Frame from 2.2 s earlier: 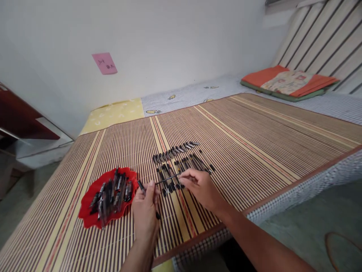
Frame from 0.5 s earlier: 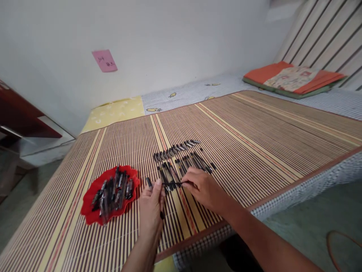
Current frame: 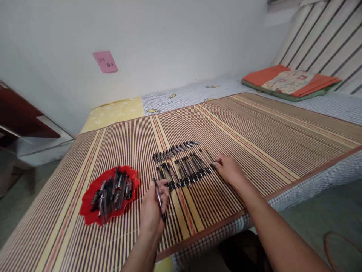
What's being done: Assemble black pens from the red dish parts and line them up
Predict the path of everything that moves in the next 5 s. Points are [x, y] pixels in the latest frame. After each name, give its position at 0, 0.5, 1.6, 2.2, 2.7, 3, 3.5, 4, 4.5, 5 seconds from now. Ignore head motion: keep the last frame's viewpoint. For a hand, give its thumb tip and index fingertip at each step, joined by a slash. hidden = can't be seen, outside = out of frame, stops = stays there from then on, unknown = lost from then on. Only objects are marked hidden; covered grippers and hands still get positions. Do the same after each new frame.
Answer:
clear pen barrel with black grip: [159, 200] [164, 202] [212, 151] [208, 158] [208, 158] stops
left hand: [156, 178]/[166, 180] [162, 179]/[170, 179] [173, 183]/[184, 186] [192, 199]/[198, 202] [192, 200]/[199, 204] [193, 201]/[198, 204] [200, 209]/[187, 222] [106, 258]/outside [42, 224]/[40, 224] [46, 224]/[45, 223]
right hand: [215, 162]/[215, 164] [212, 163]/[210, 164] [216, 154]/[213, 154] [213, 161]/[215, 165] [213, 160]/[212, 163] [214, 160]/[212, 163] [211, 154]/[214, 162] [193, 261]/outside [146, 230]/[148, 239] [109, 210]/[97, 218]

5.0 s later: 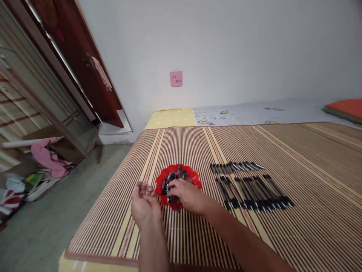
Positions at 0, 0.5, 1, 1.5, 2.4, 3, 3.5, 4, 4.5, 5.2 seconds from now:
thin black ink refill: hidden hidden hidden hidden [180, 181] [156, 178] [155, 179] [162, 177] [166, 180] [178, 183]
clear pen barrel with black grip: hidden hidden hidden hidden hidden hidden hidden [183, 179] [179, 180] [192, 175]
left hand: [141, 185]/[141, 184] [146, 185]/[147, 182] [149, 183]/[149, 180] [149, 182]/[151, 179] [182, 179]/[182, 177] [155, 175]/[154, 171] [154, 176]/[151, 171] [163, 176]/[161, 169] [167, 176]/[165, 170] [181, 178]/[182, 172]
right hand: [178, 196]/[168, 198] [193, 197]/[188, 198] [186, 190]/[184, 188] [189, 192]/[188, 192] [185, 193]/[186, 196] [205, 181]/[202, 184] [196, 182]/[193, 185] [199, 174]/[197, 179] [189, 176]/[189, 179] [205, 174]/[201, 174]

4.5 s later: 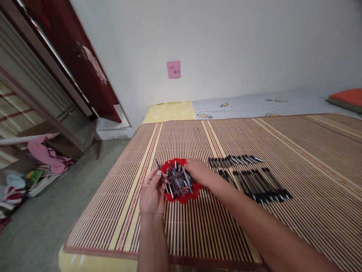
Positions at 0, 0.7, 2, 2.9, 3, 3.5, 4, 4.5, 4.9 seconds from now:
thin black ink refill: [162, 175] [174, 178] [201, 181] [203, 188] [203, 187] [204, 187] [208, 182] [238, 167] [235, 170]
clear pen barrel with black grip: [176, 175] [189, 169] hidden hidden hidden hidden hidden [198, 181] [198, 181]
small silver pen tip cone: hidden hidden [211, 179] [218, 179] [218, 179] [215, 180] [221, 180] hidden hidden
left hand: [162, 171]/[161, 165] [177, 173]/[178, 166] [207, 176]/[208, 187] [214, 185]/[216, 198] [214, 184]/[219, 198] [215, 186]/[217, 196] [226, 185]/[229, 198] [174, 188]/[181, 184] [177, 186]/[181, 185]
right hand: [187, 170]/[186, 174] [203, 168]/[198, 168] [212, 178]/[210, 176] [220, 179]/[218, 176] [220, 179]/[218, 177] [217, 180]/[215, 178] [220, 178]/[219, 178] [254, 160]/[252, 160] [245, 163]/[241, 163]

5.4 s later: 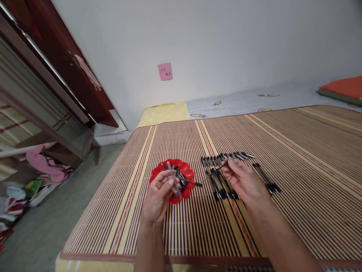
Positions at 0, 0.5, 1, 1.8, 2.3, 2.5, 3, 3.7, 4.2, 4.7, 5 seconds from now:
thin black ink refill: [219, 168] [203, 177] [159, 230] [155, 235] [155, 241] [180, 213] [224, 173] [243, 182] [316, 179] [291, 181] [276, 175]
clear plastic pen cap: [174, 178] [173, 178] [165, 178] [170, 177] [167, 176] [163, 175] [163, 175] [170, 178] [171, 176] [169, 176] [166, 177]
left hand: [175, 180]/[174, 172] [173, 178]/[170, 170] [166, 174]/[163, 168] [172, 175]/[169, 168] [166, 176]/[163, 169] [165, 176]/[160, 170] [164, 176]/[160, 169] [171, 175]/[168, 169] [172, 174]/[169, 167] [171, 174]/[168, 168] [167, 175]/[165, 169]
right hand: [228, 161]/[226, 161] [209, 167]/[209, 170] [161, 209]/[160, 214] [153, 217]/[158, 218] [159, 212]/[161, 217] [188, 184]/[186, 188] [233, 158]/[233, 159] [267, 172]/[264, 173] [338, 183]/[337, 187] [299, 188]/[301, 193] [286, 184]/[286, 188]

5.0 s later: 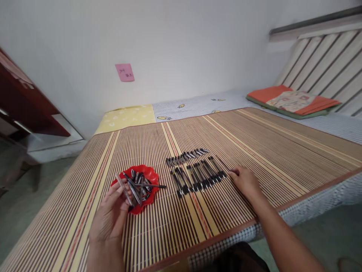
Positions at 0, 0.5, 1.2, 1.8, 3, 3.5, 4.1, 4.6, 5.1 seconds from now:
clear plastic pen cap: [124, 190] [121, 191] [120, 193] [120, 193] [119, 193] [116, 193] [112, 194] [114, 192] [117, 191]
left hand: [125, 188]/[124, 180] [121, 189]/[120, 181] [119, 190]/[119, 182] [119, 190]/[119, 181] [119, 190]/[119, 181] [117, 191]/[117, 183] [113, 191]/[114, 183] [115, 192]/[114, 183] [117, 191]/[117, 183]
right hand: [230, 171]/[231, 174] [215, 166]/[214, 164] [179, 191]/[177, 192] [177, 190]/[172, 194] [174, 194]/[170, 192] [177, 190]/[172, 191] [185, 179]/[181, 179] [221, 156]/[217, 154] [233, 154]/[228, 155]

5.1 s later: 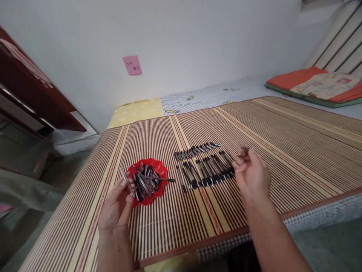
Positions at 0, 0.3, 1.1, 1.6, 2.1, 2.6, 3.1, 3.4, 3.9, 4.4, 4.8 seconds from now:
clear plastic pen cap: [127, 182] [128, 182] [126, 182] [126, 181] [126, 181] [126, 182] [117, 183] [113, 184] [115, 185] [117, 184] [119, 182]
left hand: [128, 182]/[127, 175] [129, 181]/[127, 174] [127, 182]/[125, 175] [126, 182]/[125, 174] [127, 182]/[126, 174] [127, 182]/[125, 174] [117, 182]/[115, 176] [114, 183]/[111, 177] [114, 183]/[112, 177] [117, 182]/[115, 176] [120, 182]/[119, 176]
right hand: [249, 147]/[243, 149] [239, 149]/[235, 150] [204, 173]/[197, 172] [201, 188]/[193, 178] [197, 187]/[192, 180] [197, 186]/[190, 183] [182, 180]/[178, 183] [160, 187]/[157, 193] [144, 195]/[141, 201] [141, 197]/[138, 200] [141, 195]/[138, 194]

